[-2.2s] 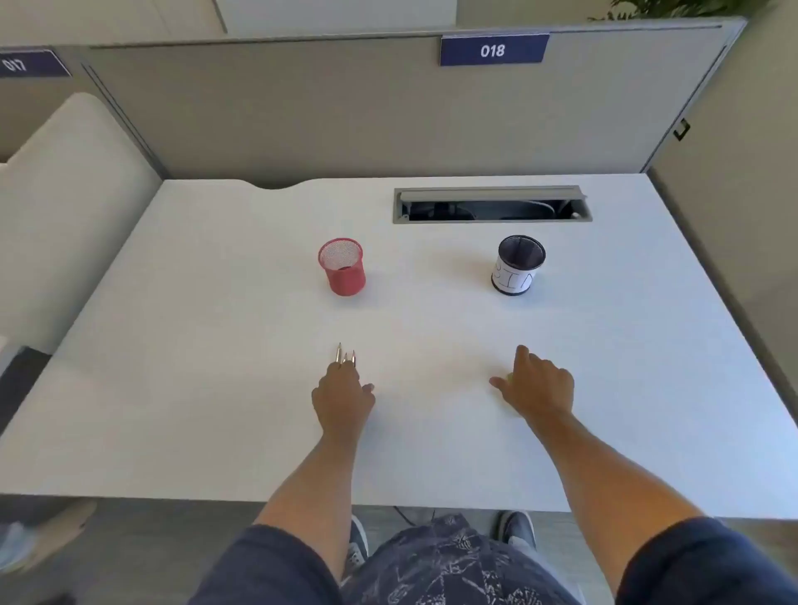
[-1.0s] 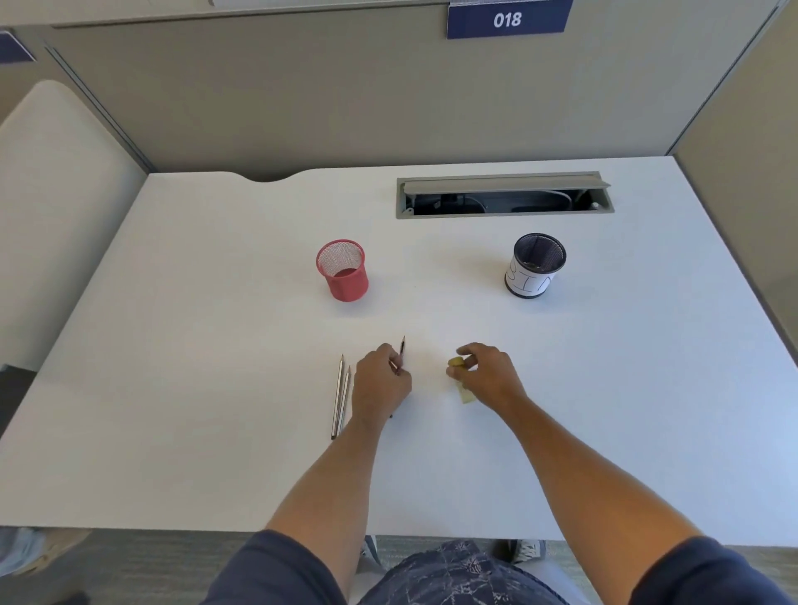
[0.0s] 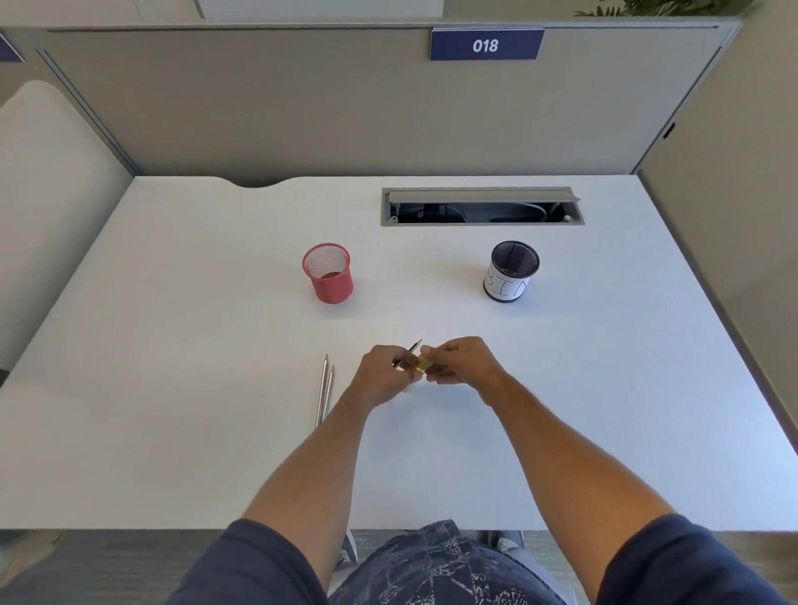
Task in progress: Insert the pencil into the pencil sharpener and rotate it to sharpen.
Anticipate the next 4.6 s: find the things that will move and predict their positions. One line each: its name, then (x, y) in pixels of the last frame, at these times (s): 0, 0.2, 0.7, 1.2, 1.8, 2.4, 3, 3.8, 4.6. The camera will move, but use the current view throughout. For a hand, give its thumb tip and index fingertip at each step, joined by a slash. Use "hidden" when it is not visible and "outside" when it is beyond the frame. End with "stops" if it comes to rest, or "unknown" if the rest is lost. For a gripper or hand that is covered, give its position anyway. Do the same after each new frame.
yellow pencil sharpener: (423, 367) (419, 372) (417, 379) (418, 382) (420, 349) (396, 341) (396, 343) (416, 359) (411, 351)
striped pencil: (404, 357) (401, 360) (407, 364) (415, 367) (397, 369) (447, 339) (457, 345) (450, 358) (443, 347)
left hand: (418, 374)/(419, 368) (414, 381)/(417, 372) (418, 379)/(419, 373) (413, 384)/(420, 385) (424, 343)/(436, 354) (397, 337)/(411, 349) (397, 360)/(396, 352) (408, 364)/(408, 366) (408, 349)/(405, 361)
right hand: (424, 348)/(427, 365) (418, 361)/(429, 372) (428, 367)/(435, 375) (434, 358)/(434, 373) (432, 347)/(424, 354) (459, 320)/(453, 327) (438, 349)/(435, 339) (434, 355)/(433, 358) (437, 347)/(438, 347)

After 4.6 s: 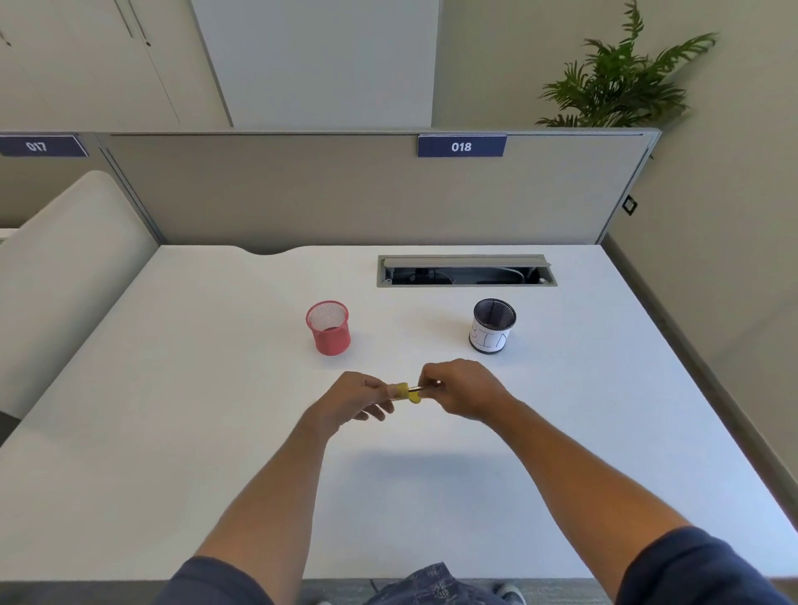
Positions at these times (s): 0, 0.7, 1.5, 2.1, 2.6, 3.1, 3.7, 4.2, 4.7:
striped pencil: (430, 388) (429, 395) (415, 405) (425, 391) (428, 406) (426, 398) (422, 403) (425, 393) (425, 407)
left hand: (399, 389)/(396, 402) (398, 404)/(401, 394) (395, 413)/(398, 396) (403, 388)/(401, 398) (401, 398)/(400, 398) (401, 396)/(400, 396) (402, 405)/(403, 397) (395, 404)/(395, 397) (395, 402)/(395, 401)
right hand: (425, 389)/(425, 388) (419, 402)/(423, 404) (415, 405)/(419, 422) (421, 385)/(423, 391) (415, 413)/(421, 408) (416, 395)/(421, 405) (413, 403)/(419, 417) (414, 395)/(420, 406) (417, 417)/(416, 412)

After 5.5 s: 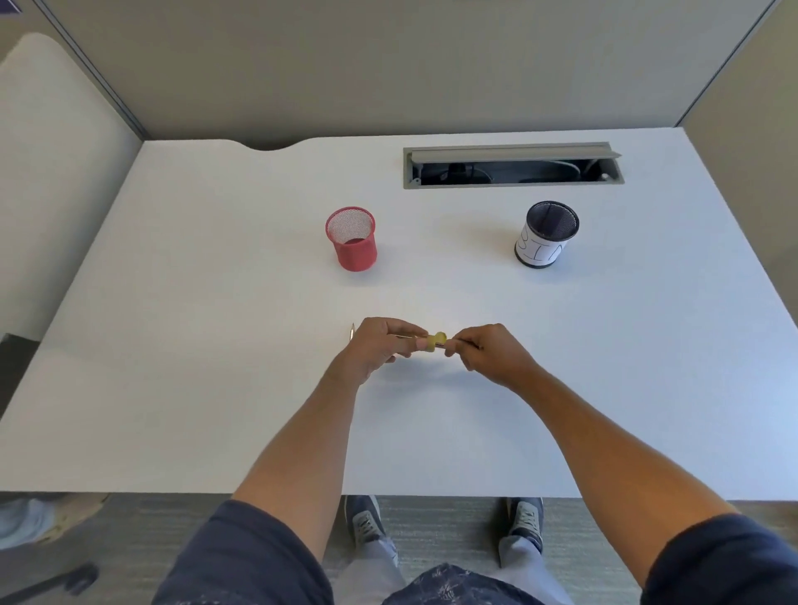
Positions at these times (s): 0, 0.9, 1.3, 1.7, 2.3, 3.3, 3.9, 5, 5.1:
left hand: (425, 344)/(426, 336) (423, 340)/(423, 340) (425, 344)/(424, 338) (433, 351)/(433, 335) (440, 355)/(433, 347) (434, 358)/(432, 344) (442, 337)/(429, 353) (438, 339)/(436, 323) (438, 332)/(434, 325)
right hand: (451, 342)/(449, 356) (446, 354)/(450, 347) (450, 328)/(452, 339) (452, 351)/(458, 346) (455, 342)/(465, 361) (451, 340)/(461, 366) (450, 334)/(453, 339) (444, 325)/(451, 345) (448, 339)/(453, 334)

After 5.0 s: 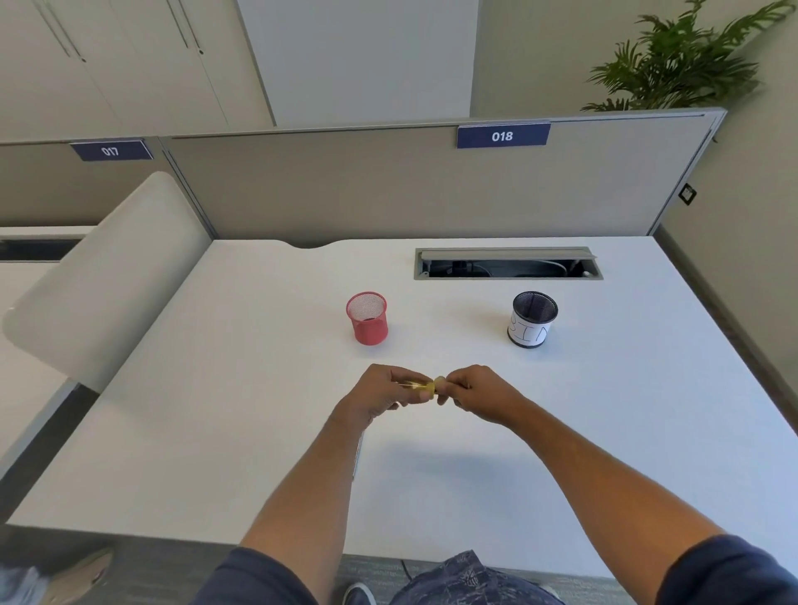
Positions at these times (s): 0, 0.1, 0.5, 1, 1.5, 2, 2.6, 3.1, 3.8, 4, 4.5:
yellow pencil sharpener: (425, 388) (428, 387) (434, 397) (433, 398) (435, 403) (436, 407) (424, 397) (429, 404) (427, 404) stops
left hand: (430, 397)/(429, 384) (430, 390)/(428, 386) (433, 389)/(425, 400) (430, 388)/(418, 401) (433, 402)/(428, 404) (433, 407)/(425, 411) (425, 401)/(422, 404) (428, 398)/(420, 411) stops
right hand: (435, 385)/(441, 404) (439, 398)/(444, 394) (442, 389)/(448, 399) (444, 393)/(449, 394) (439, 402)/(444, 408) (440, 396)/(448, 413) (437, 396)/(442, 413) (436, 401)/(441, 402) (436, 411)/(442, 408) (433, 399)/(441, 407) (437, 404)/(437, 407)

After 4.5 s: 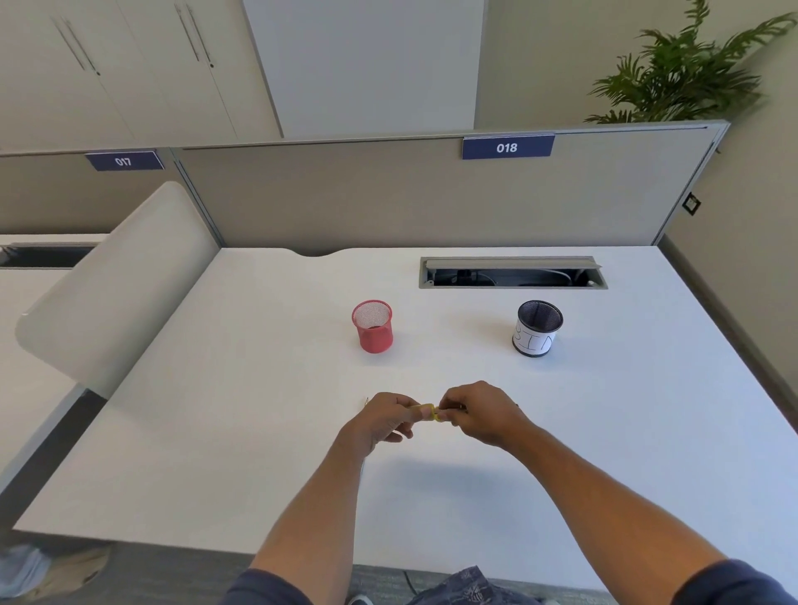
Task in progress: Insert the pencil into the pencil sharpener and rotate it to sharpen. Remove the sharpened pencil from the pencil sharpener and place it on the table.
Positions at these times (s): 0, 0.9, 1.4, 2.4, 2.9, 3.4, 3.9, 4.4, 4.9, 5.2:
yellow pencil sharpener: (428, 412) (428, 413) (433, 418) (443, 417) (451, 411) (419, 404) (388, 394) (364, 388) (337, 399) (330, 392)
striped pencil: (451, 409) (468, 415) (463, 410) (468, 400) (478, 401) (572, 439) (587, 475) (574, 459) stops
striped pencil: (363, 458) (363, 458) (363, 458) (363, 458) (363, 458) (363, 458) (363, 458) (363, 458) (344, 443) (362, 443)
left hand: (433, 412)/(426, 420) (429, 420)/(425, 420) (433, 424)/(431, 427) (442, 419)/(440, 419) (447, 413)/(447, 417) (421, 412)/(419, 408) (390, 400)/(389, 394) (364, 395)/(366, 388) (335, 404)/(339, 396) (325, 399)/(331, 392)
right hand: (443, 412)/(443, 416) (452, 420)/(457, 426) (448, 411)/(445, 414) (450, 414)/(455, 422) (455, 405)/(459, 414) (586, 459)/(577, 464) (591, 469)/(582, 468) (488, 438)/(491, 427) (380, 459)/(356, 440) (399, 450)/(385, 443)

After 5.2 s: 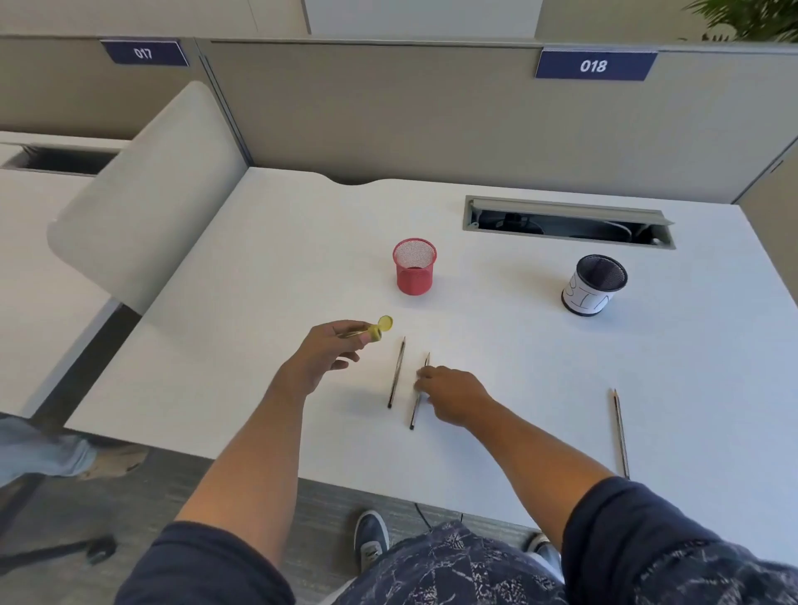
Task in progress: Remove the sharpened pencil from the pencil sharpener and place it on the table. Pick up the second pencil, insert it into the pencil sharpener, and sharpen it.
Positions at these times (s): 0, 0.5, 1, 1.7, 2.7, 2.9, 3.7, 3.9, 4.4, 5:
yellow pencil sharpener: (374, 332) (414, 331) (448, 332) (468, 340) (481, 351) (474, 353) (475, 370) (473, 365) (475, 368) (473, 359)
striped pencil: (420, 392) (530, 415) (561, 418) (549, 363) (557, 367) (549, 367) (527, 380) (522, 380) (524, 375) (525, 366)
left hand: (370, 339)/(374, 332) (413, 337)/(413, 330) (449, 339)/(449, 331) (466, 346)/(467, 342) (483, 353)/(478, 353) (479, 355)/(473, 356) (473, 377)/(472, 370) (475, 368)/(469, 368) (473, 373)/(471, 366) (471, 366)/(468, 360)
right hand: (435, 396)/(420, 387) (528, 396)/(511, 388) (542, 387)/(535, 375) (486, 351)/(481, 343) (488, 359)/(492, 357) (491, 360)/(485, 352) (484, 368)/(488, 387) (485, 380)/(487, 377) (484, 366)/(485, 386) (485, 361)/(491, 375)

